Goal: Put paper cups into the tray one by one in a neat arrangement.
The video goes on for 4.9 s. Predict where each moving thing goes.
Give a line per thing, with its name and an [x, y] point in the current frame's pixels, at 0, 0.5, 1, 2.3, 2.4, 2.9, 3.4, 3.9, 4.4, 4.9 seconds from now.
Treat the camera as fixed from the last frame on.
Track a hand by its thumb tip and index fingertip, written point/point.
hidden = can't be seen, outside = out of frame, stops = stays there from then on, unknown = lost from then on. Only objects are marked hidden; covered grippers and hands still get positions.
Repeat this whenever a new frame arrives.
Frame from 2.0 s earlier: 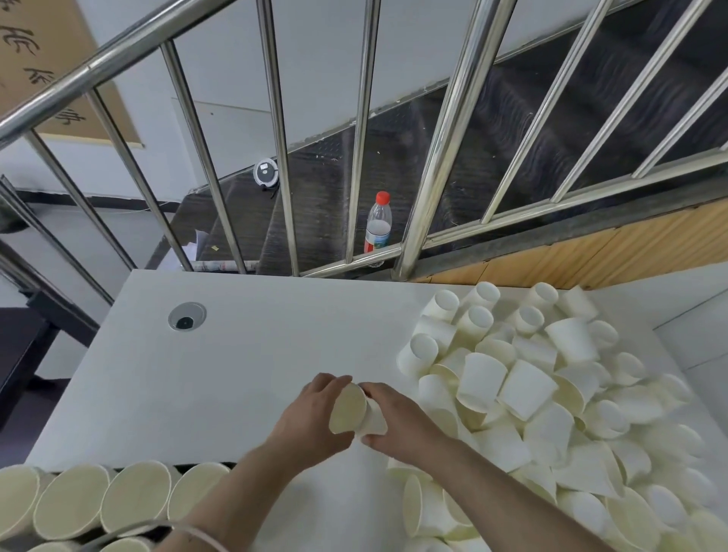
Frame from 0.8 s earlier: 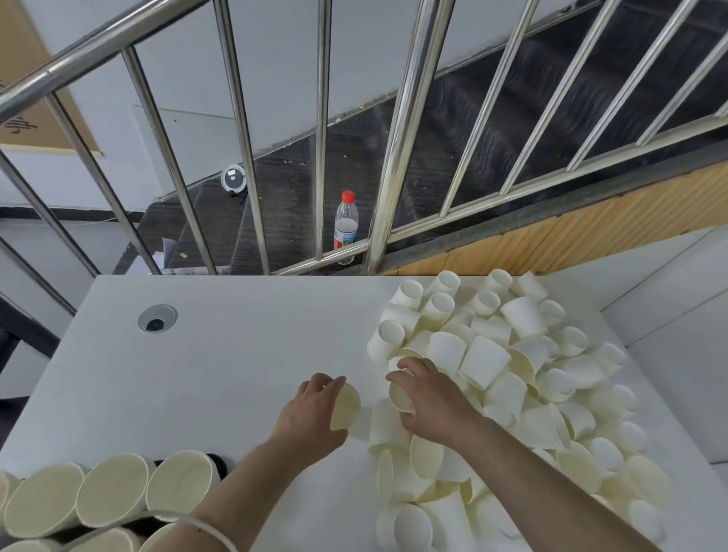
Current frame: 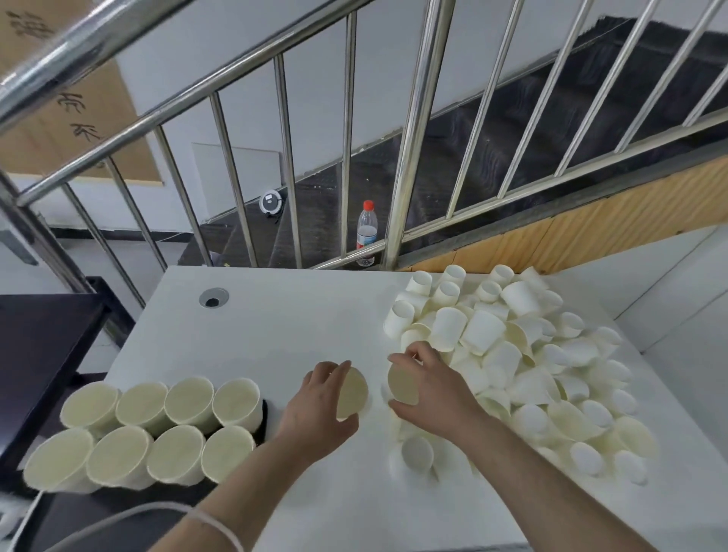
white paper cup: [349, 393] [273, 483] [82, 536] [50, 525] [44, 526] [35, 533] [35, 533] hidden hidden hidden
white paper cup: [404, 384] [318, 492] outside [36, 546] [36, 547] [59, 550] outside hidden hidden hidden
white paper cup: [440, 402] [440, 402] [440, 402] [440, 402] [440, 402] [440, 402] [440, 402] [430, 383] [421, 364] [397, 347]
left hand: [355, 407]/[349, 353] [278, 515]/[271, 439] outside/[71, 493] [40, 551]/[34, 464] [37, 543]/[29, 463] [147, 496]/[141, 432] [339, 466]/[332, 412] [385, 397]/[378, 357] [396, 391]/[393, 342] [411, 366]/[393, 331]
right hand: [389, 397]/[387, 351] [323, 490]/[312, 432] outside/[112, 490] outside/[83, 463] outside/[82, 464] [150, 540]/[167, 450] [382, 475]/[394, 406] [427, 418]/[425, 364] [407, 377]/[423, 332] [403, 361]/[403, 325]

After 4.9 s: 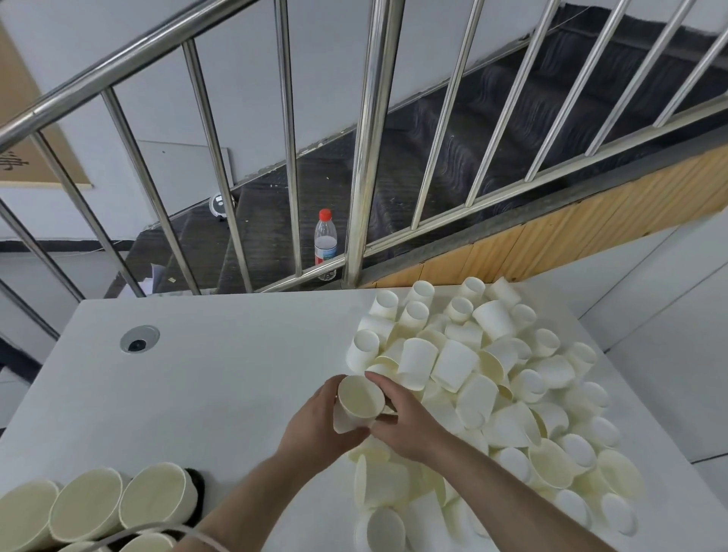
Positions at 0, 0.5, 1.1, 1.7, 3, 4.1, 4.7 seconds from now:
white paper cup: [358, 402] [341, 386] [313, 400] [276, 411] [278, 415] outside outside
white paper cup: [416, 363] [409, 362] [369, 361] [322, 406] [320, 404] outside outside
left hand: [374, 430]/[353, 381] [349, 407]/[332, 360] [315, 417]/[303, 378] [270, 431]/[264, 391] [283, 432]/[275, 382] outside outside
right hand: [366, 420]/[365, 371] [394, 382]/[410, 332] [370, 381]/[371, 329] [323, 430]/[314, 374] [318, 416]/[306, 375] outside outside

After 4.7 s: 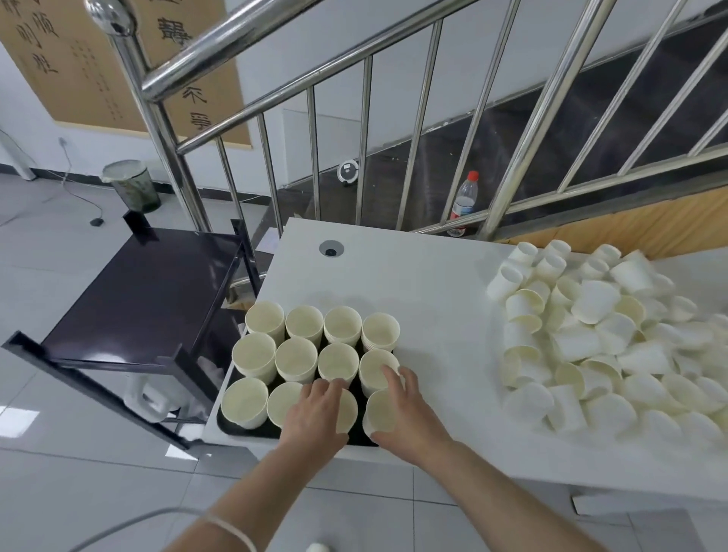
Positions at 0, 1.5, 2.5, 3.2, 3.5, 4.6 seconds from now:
white paper cup: [595, 302] [595, 302] [595, 302] [596, 299] [590, 305] [564, 298]
left hand: [347, 428]/[345, 381] [356, 413]/[337, 374] [554, 384]/[535, 347] [547, 305]/[530, 284] [551, 302]/[534, 282] [574, 310]/[561, 275]
right hand: [376, 430]/[385, 365] [366, 431]/[367, 366] [576, 394]/[583, 343] [598, 293]/[613, 278] [601, 286]/[610, 283] [575, 282]/[578, 269]

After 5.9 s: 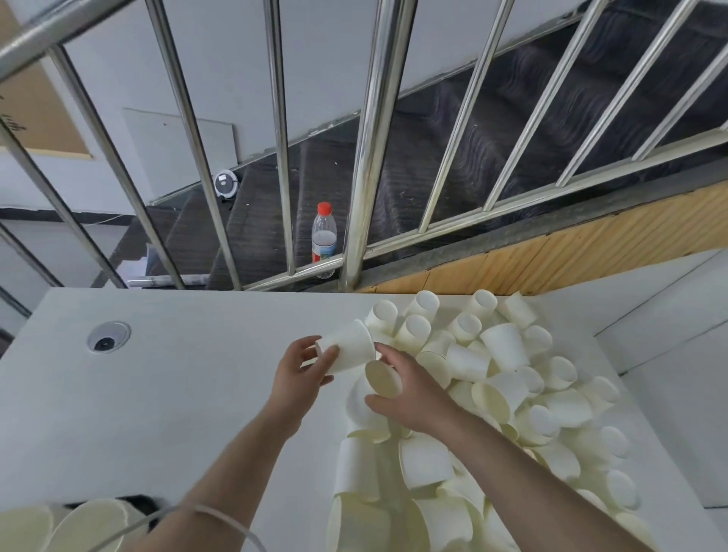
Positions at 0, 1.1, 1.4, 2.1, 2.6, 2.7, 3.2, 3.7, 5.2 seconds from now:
white paper cup: [346, 346] [338, 378] [329, 410] outside outside outside outside outside outside
white paper cup: [383, 380] [390, 399] [385, 417] outside outside outside outside outside outside
left hand: [332, 346]/[322, 339] [340, 399]/[332, 347] [329, 431]/[324, 369] outside outside outside outside outside outside
right hand: [362, 397]/[370, 342] [381, 413]/[379, 359] [374, 435]/[375, 377] outside outside outside outside outside outside

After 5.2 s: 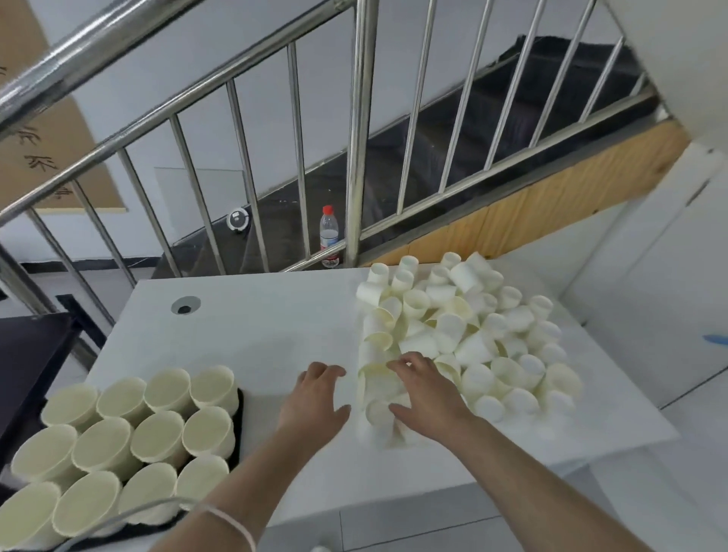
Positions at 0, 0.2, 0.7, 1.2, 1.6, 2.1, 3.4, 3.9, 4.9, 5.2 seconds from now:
white paper cup: [371, 357] [371, 357] [371, 357] [374, 351] [358, 343] [336, 344] [340, 341] [329, 380] [150, 464] [149, 477]
white paper cup: [377, 331] [377, 331] [377, 331] [377, 331] [377, 331] [373, 329] [371, 335] [362, 366] [199, 452] [191, 466]
left hand: [348, 398]/[343, 363] [359, 374]/[354, 343] [351, 344]/[346, 323] [365, 350]/[355, 323] [360, 350]/[350, 317] [336, 350]/[330, 319] [339, 347]/[336, 314] [338, 390]/[325, 349] [154, 482]/[139, 424] [150, 492]/[145, 431]
right hand: [389, 399]/[386, 356] [397, 378]/[395, 341] [378, 361]/[380, 345] [389, 335]/[390, 341] [372, 329]/[374, 332] [382, 332]/[383, 332] [370, 340]/[362, 311] [363, 378]/[350, 338] [183, 479]/[177, 423] [170, 487]/[170, 430]

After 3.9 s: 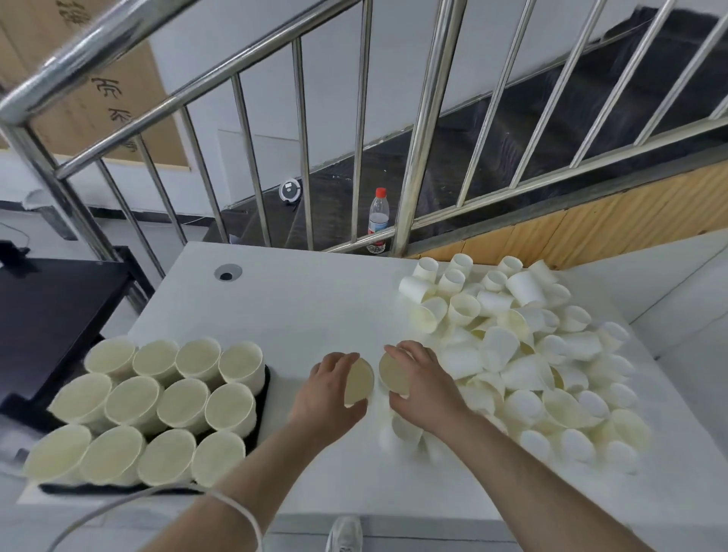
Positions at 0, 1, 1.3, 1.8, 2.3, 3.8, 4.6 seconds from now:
white paper cup: [357, 381] [166, 436] [164, 447] [169, 455] [169, 454] hidden hidden
white paper cup: [395, 372] [224, 430] [217, 442] [225, 456] [221, 458] hidden hidden
white paper cup: [498, 348] [498, 348] [498, 348] [498, 348] [498, 348] [495, 346] [461, 324]
left hand: [365, 395]/[357, 348] [168, 457]/[162, 394] [164, 464]/[167, 400] [163, 475]/[169, 414] [174, 454]/[175, 411] [433, 339]/[430, 319] [451, 309]/[441, 314]
right hand: [394, 387]/[386, 341] [195, 460]/[197, 400] [182, 465]/[190, 405] [202, 476]/[206, 417] [206, 469]/[212, 412] [492, 352]/[501, 320] [463, 328]/[469, 284]

